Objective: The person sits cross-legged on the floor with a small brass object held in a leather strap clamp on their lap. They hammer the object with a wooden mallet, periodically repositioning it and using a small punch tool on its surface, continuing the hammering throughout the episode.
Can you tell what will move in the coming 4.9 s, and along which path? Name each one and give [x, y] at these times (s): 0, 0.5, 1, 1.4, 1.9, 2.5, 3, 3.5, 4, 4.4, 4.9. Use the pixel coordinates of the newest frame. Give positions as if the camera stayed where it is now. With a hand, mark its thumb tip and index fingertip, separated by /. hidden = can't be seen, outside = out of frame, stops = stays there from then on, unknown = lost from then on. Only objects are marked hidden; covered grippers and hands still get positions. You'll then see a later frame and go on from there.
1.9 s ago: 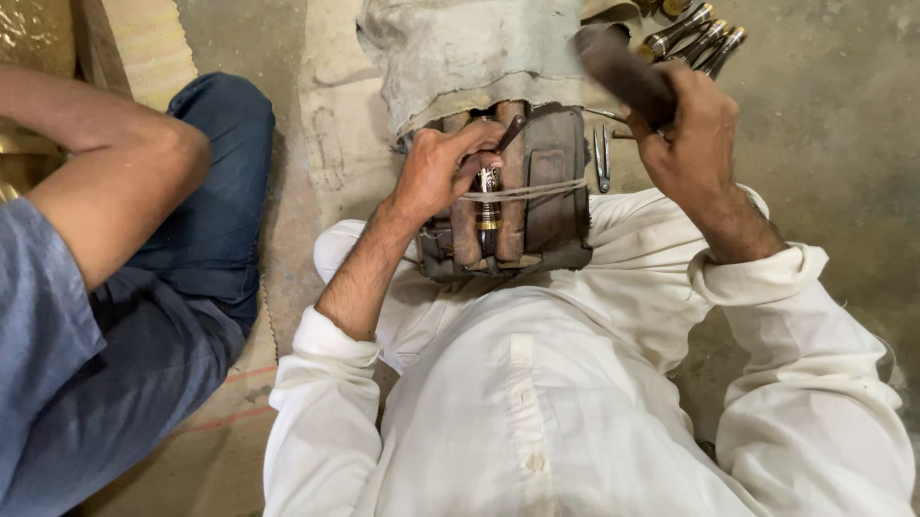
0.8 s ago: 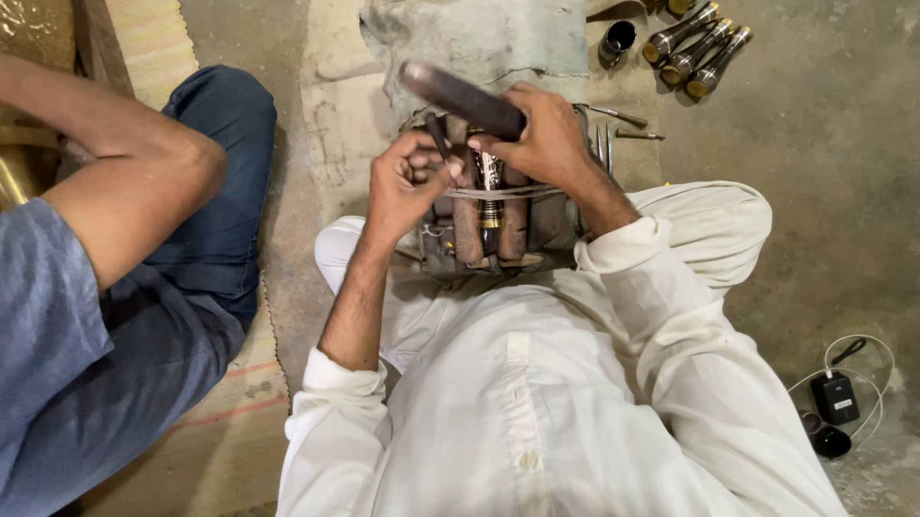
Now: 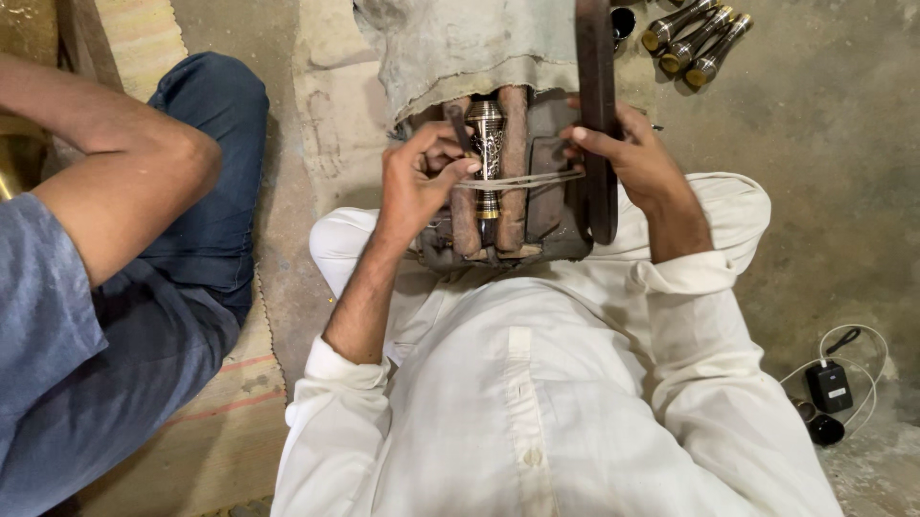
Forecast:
dark wooden mallet stick: [598, 118] [629, 86] [630, 77] [642, 73] [634, 59] [650, 78] [646, 74] [662, 95] [602, 166] [622, 150] [608, 144]
small metal punch: [463, 136] [491, 141] [492, 134] [494, 135] [497, 138] [495, 141] [495, 140] [469, 134] [517, 132] [526, 138] [470, 136]
left hand: [472, 163]/[462, 136] [492, 159]/[483, 129] [488, 155]/[483, 126] [487, 156]/[486, 126] [486, 156]/[487, 128] [488, 159]/[487, 129] [480, 158]/[487, 132] [469, 145]/[468, 122] [507, 158]/[515, 123] [502, 158]/[521, 127] [482, 152]/[465, 128]
right hand: [571, 139]/[569, 114] [597, 121]/[611, 88] [623, 94]/[623, 64] [626, 89]/[630, 55] [632, 87]/[632, 56] [633, 91]/[634, 54] [643, 87]/[636, 55] [651, 113]/[638, 78] [583, 200]/[589, 170] [600, 169]/[620, 150] [591, 169]/[609, 139]

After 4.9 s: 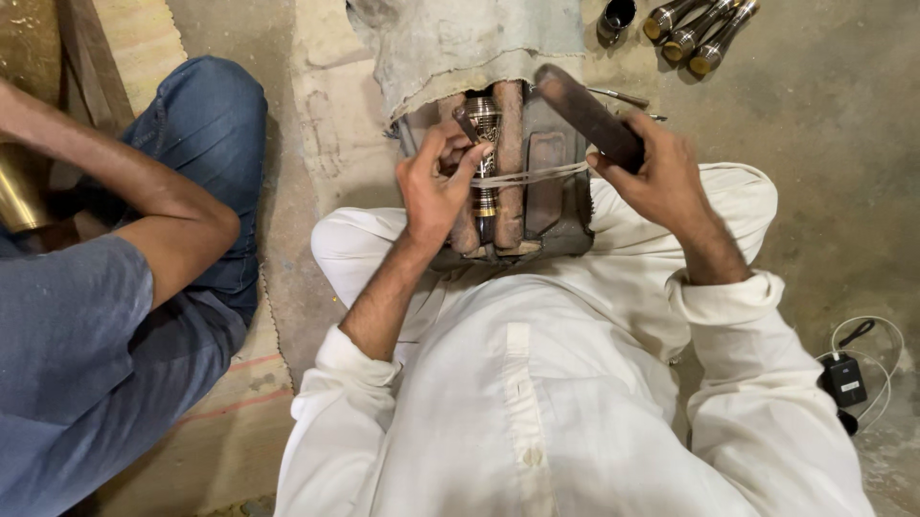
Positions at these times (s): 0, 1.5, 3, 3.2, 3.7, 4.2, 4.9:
dark wooden mallet stick: [611, 136] [620, 137] [637, 120] [641, 121] [658, 139] [513, 96] [593, 122]
small metal punch: [470, 132] [520, 134] [518, 128] [517, 129] [506, 126] [416, 88] [493, 114]
left hand: [483, 148]/[465, 124] [504, 160]/[510, 127] [503, 154]/[508, 123] [504, 155]/[509, 126] [495, 146]/[504, 116] [438, 117]/[426, 95] [494, 145]/[482, 109]
right hand: [594, 162]/[612, 132] [613, 162]/[619, 128] [638, 132]/[648, 101] [644, 131]/[654, 103] [649, 158]/[650, 120] [484, 131]/[512, 95] [552, 149]/[568, 151]

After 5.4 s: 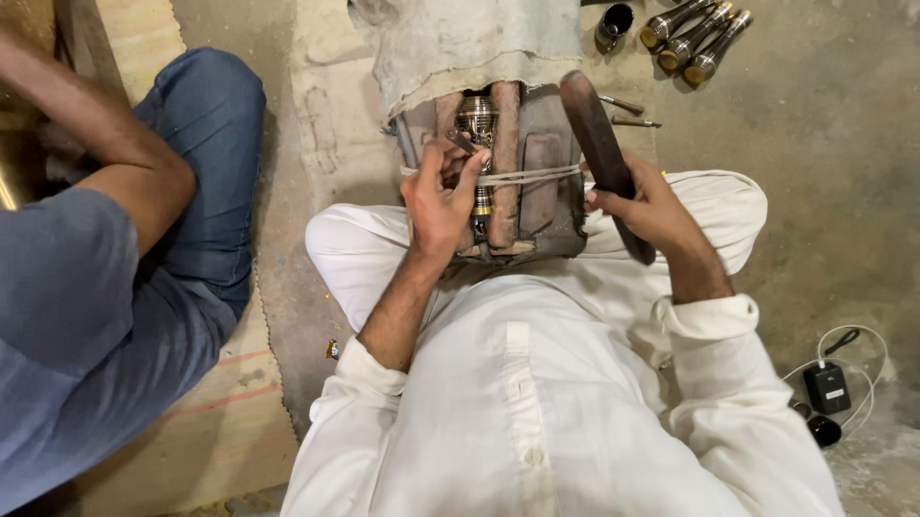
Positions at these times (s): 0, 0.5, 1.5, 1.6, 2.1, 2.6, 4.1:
dark wooden mallet stick: [608, 167] [591, 88] [600, 35] [604, 45] [616, 44] [607, 43] [522, 32]
small metal punch: [466, 145] [466, 142] [470, 142] [471, 146] [469, 142] [466, 138] [444, 137]
right hand: [585, 194]/[586, 160] [592, 96]/[581, 71] [604, 54]/[588, 25] [603, 53]/[591, 30] [606, 56]/[595, 38] [605, 57]/[595, 33] [545, 26]/[514, 10]

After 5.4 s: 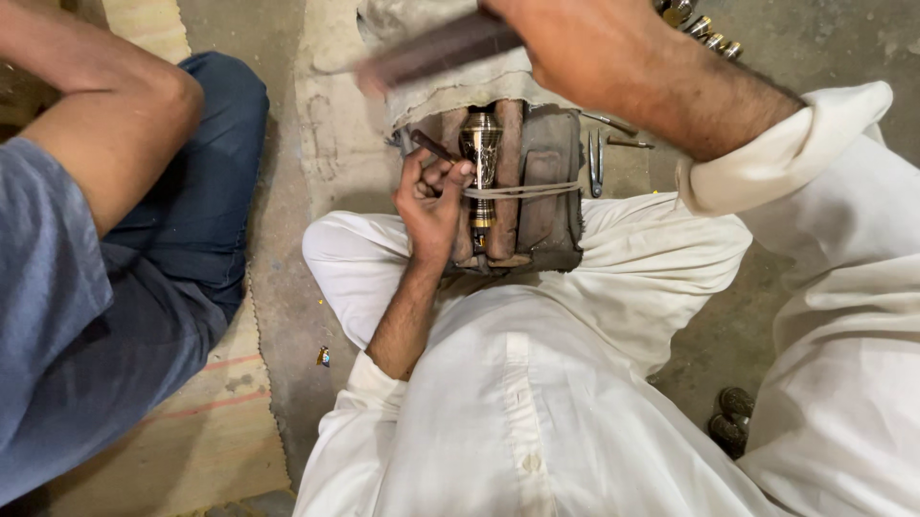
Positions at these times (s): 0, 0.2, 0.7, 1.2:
dark wooden mallet stick: [510, 26] [525, 44] [495, 98] [491, 109]
small metal punch: [436, 148] [434, 149] [406, 155] [417, 130]
left hand: [466, 160]/[443, 141] [465, 157]/[445, 141] [437, 161]/[417, 144] [442, 146]/[427, 114]
right hand: [537, 43]/[525, 20] [540, 41]/[520, 24] [463, 130]/[483, 98] [444, 134]/[475, 109]

